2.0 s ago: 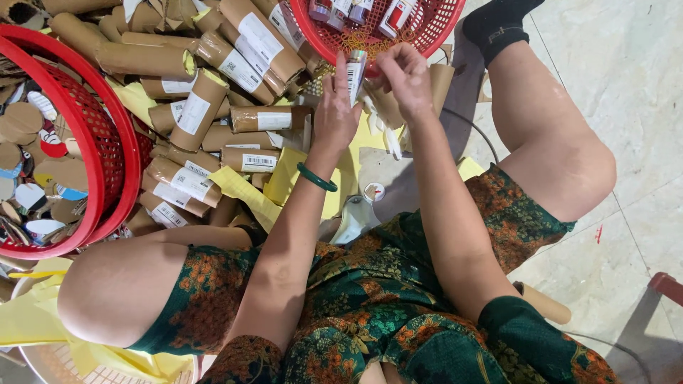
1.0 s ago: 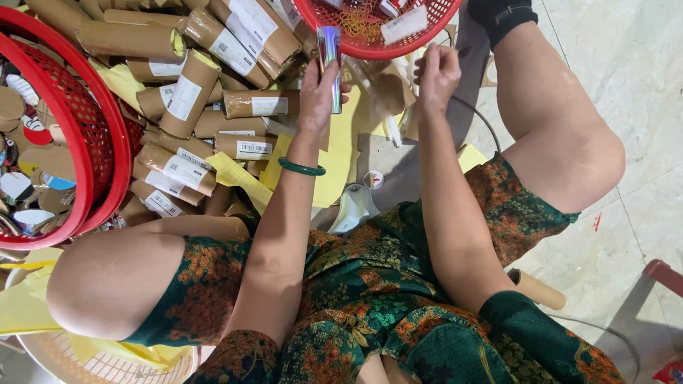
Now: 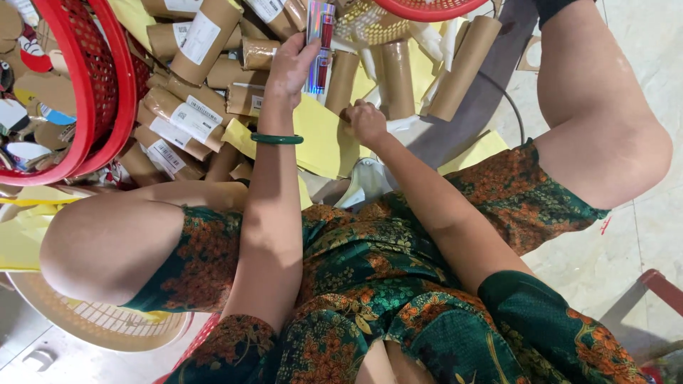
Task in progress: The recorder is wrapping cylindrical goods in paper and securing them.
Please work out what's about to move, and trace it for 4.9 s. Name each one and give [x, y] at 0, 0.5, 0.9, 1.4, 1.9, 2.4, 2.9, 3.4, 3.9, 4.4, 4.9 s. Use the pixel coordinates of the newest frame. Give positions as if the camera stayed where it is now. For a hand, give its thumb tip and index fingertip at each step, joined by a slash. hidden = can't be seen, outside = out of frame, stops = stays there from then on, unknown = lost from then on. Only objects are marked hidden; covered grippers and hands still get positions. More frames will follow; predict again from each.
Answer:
shiny holographic product tube: [319, 46] [322, 49] [342, 60] [339, 27] [371, 35] [381, 34] outside [374, 37] [381, 12] outside [406, 12]
yellow paper sheet: [322, 139] [345, 109] [351, 124] [357, 84] [389, 78] hidden hidden hidden hidden hidden [393, 69]
left hand: [317, 40]/[321, 38] [320, 40]/[327, 37] [343, 54]/[345, 52] [337, 16]/[347, 15] [366, 27]/[370, 11] [374, 27]/[385, 12] [385, 37]/[374, 9] [372, 68]/[372, 56] [369, 55]/[379, 54] [399, 32]/outside [398, 34]/[390, 3]
right hand: [344, 129]/[349, 118] [373, 88]/[374, 87] [372, 79]/[376, 81] [414, 39]/[416, 29] [423, 37]/[418, 10] [404, 39]/[408, 20] [389, 55]/[407, 4] [443, 17]/[442, 16] [432, 21]/outside [427, 22]/outside [446, 21]/[414, 5]

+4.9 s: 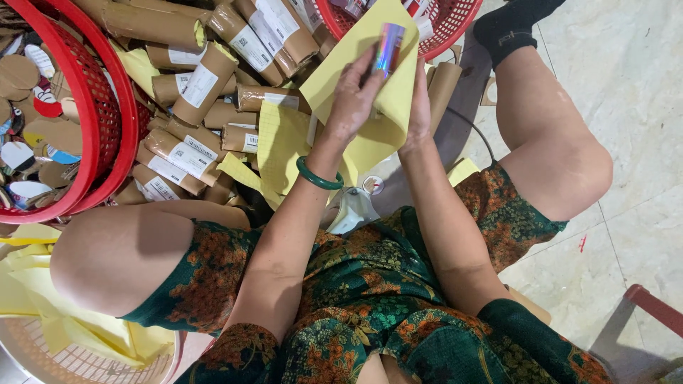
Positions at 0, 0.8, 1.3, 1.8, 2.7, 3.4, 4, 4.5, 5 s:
shiny holographic product tube: [386, 53] [411, 41] hidden hidden hidden hidden hidden hidden hidden
yellow paper sheet: [363, 80] [387, 66] [392, 49] [394, 65] [404, 51] [378, 85] [368, 90] [346, 106] [361, 119]
taped cardboard mailing tube: [383, 130] [383, 130] [383, 130] [383, 130] [383, 130] [383, 130] [383, 130] [380, 109] [393, 89]
left hand: [380, 71]/[372, 46] [390, 76]/[389, 65] [386, 81]/[385, 58] [389, 68]/[387, 56] [404, 88]/[383, 51] [363, 93]/[368, 66] [352, 106]/[351, 74] [347, 135]/[334, 105] [351, 143]/[344, 122]
right hand: [421, 59]/[392, 47] [434, 60]/[405, 44] [415, 66]/[397, 59] [417, 61]/[396, 50] [425, 63]/[402, 46] [418, 76]/[390, 63] [390, 81]/[384, 79] [370, 130]/[394, 106] [388, 84]/[379, 92]

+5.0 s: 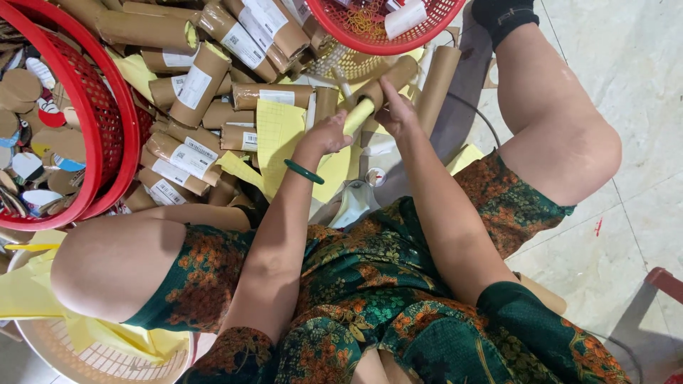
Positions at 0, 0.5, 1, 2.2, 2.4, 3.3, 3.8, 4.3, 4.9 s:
white shipping label: [404, 18] [404, 18] [404, 18] [404, 18] [404, 18] [401, 33] [386, 26] [348, 58] [347, 59]
yellow paper sheet: [359, 115] [357, 138] [352, 129] [359, 106] [366, 101] hidden hidden hidden hidden
taped cardboard mailing tube: [384, 85] [361, 110] [354, 113] [353, 114] [361, 112] [350, 98] [345, 94] [331, 128] [331, 128]
left hand: [349, 141]/[342, 120] [367, 114]/[355, 101] [351, 103]/[362, 105] [353, 109]/[356, 96] [361, 109]/[360, 97] [355, 135]/[360, 113] [375, 100]/[363, 85] [350, 57]/[352, 50] [347, 55]/[349, 52]
right hand: [385, 78]/[377, 86] [364, 93]/[359, 115] [368, 142]/[358, 123] [362, 115]/[369, 96] [370, 111]/[375, 94] [396, 41]/[402, 42] [386, 41]/[383, 37] [378, 66]/[377, 65] [378, 70]/[375, 72]

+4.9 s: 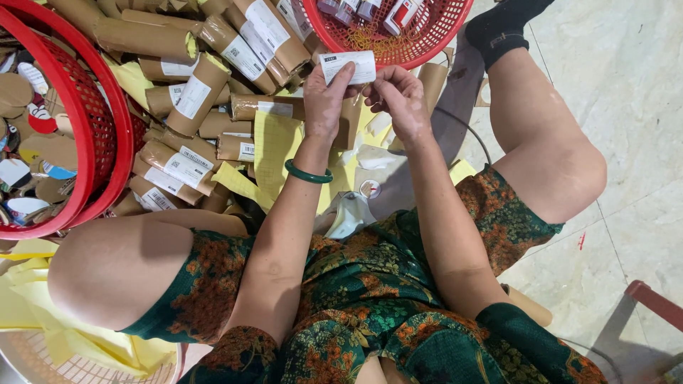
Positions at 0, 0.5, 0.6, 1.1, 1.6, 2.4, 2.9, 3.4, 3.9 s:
white shipping label: [348, 67] [364, 79] [363, 80] [362, 82] [294, 71] [355, 114] [365, 113] [378, 108] [366, 111]
taped cardboard mailing tube: [347, 124] [347, 124] [347, 124] [347, 124] [347, 124] [347, 124] [344, 82] [369, 98] [364, 104]
left hand: [349, 64]/[350, 61] [372, 82]/[370, 73] [374, 84]/[373, 76] [340, 76]/[342, 76] [300, 87]/[305, 88] [327, 114]/[328, 108] [364, 142]/[350, 106] [373, 136]/[349, 121] [370, 118]/[361, 121]
right hand: [378, 79]/[375, 81] [379, 78]/[379, 82] [380, 79]/[381, 84] [389, 89]/[394, 87] [409, 113]/[418, 117] [365, 117]/[365, 112] [376, 120]/[378, 112] [378, 110]/[393, 105] [373, 101]/[369, 100]

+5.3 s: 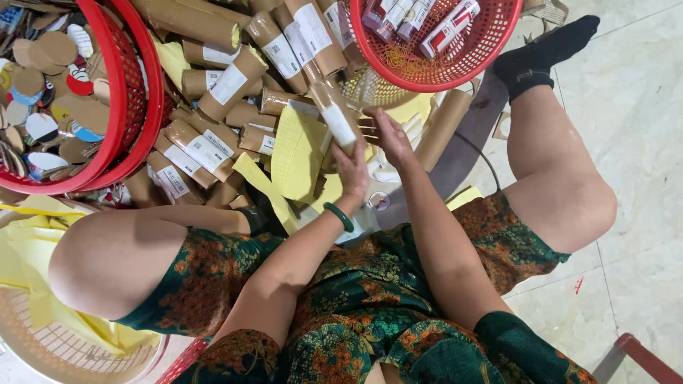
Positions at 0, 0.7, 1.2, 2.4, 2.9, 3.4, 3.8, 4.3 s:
white shipping label: [338, 125] [277, 41] [297, 51] stops
taped cardboard mailing tube: [335, 115] [277, 41] [298, 48] stops
short cardboard tube: [351, 126] [351, 126] [351, 126] [382, 131] [416, 124] stops
long cardboard tube: [442, 130] [442, 122] [420, 112] [460, 118] stops
yellow paper sheet: [298, 153] [298, 153] [298, 153] [314, 153] [355, 152] [354, 143] [346, 132] [336, 117]
red and white product tube: [449, 29] [449, 29] [449, 29] [449, 29] [449, 29] [449, 29] [449, 29] [467, 13]
left hand: [361, 143]/[340, 136] [315, 82]/[278, 74] [322, 101]/[324, 96] [324, 135]/[306, 117] [353, 121]/[352, 123] [315, 110]/[311, 116] [370, 148]/[375, 114] [366, 113]/[368, 105]
right hand: [380, 109]/[363, 111] [450, 119]/[458, 118] [414, 122]/[421, 122] [387, 142]/[392, 125] [368, 138]/[375, 123] [394, 128]/[399, 133] [384, 126]/[384, 137] [418, 56]/[430, 47]

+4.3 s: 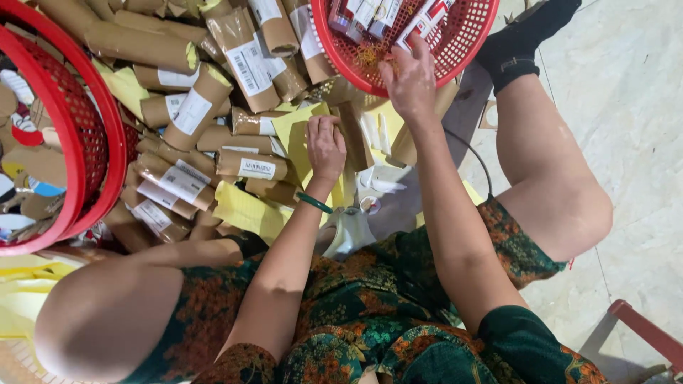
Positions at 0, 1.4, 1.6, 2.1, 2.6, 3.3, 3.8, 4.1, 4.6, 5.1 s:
yellow paper sheet: [304, 139] [304, 145] [304, 145] [304, 145] [304, 145] [322, 162] [324, 152] [336, 148] [344, 133] [333, 120]
red and white product tube: [424, 23] [375, 90] [379, 103] [383, 96] [358, 97] [306, 112] [334, 137] [347, 140] [363, 147] [370, 119]
white shipping label: [424, 23] [373, 91] [378, 108] [384, 102] [419, 77] [398, 70] stops
left hand: [337, 129]/[337, 121] [371, 119]/[351, 91] [372, 126]/[358, 113] [385, 128]/[363, 76] [367, 122]/[337, 78] [308, 119]/[299, 103] [334, 132]/[340, 134] [340, 136]/[347, 135] [363, 149]/[356, 143] [356, 144]/[356, 135]
right hand: [383, 64]/[395, 52] [379, 108]/[388, 105] [409, 79]/[417, 80] [385, 93]/[393, 63] [431, 68]/[432, 55] [333, 147]/[336, 140] [365, 147]/[368, 147] [376, 148]/[367, 149] [386, 129]/[366, 127] [368, 128]/[365, 112]

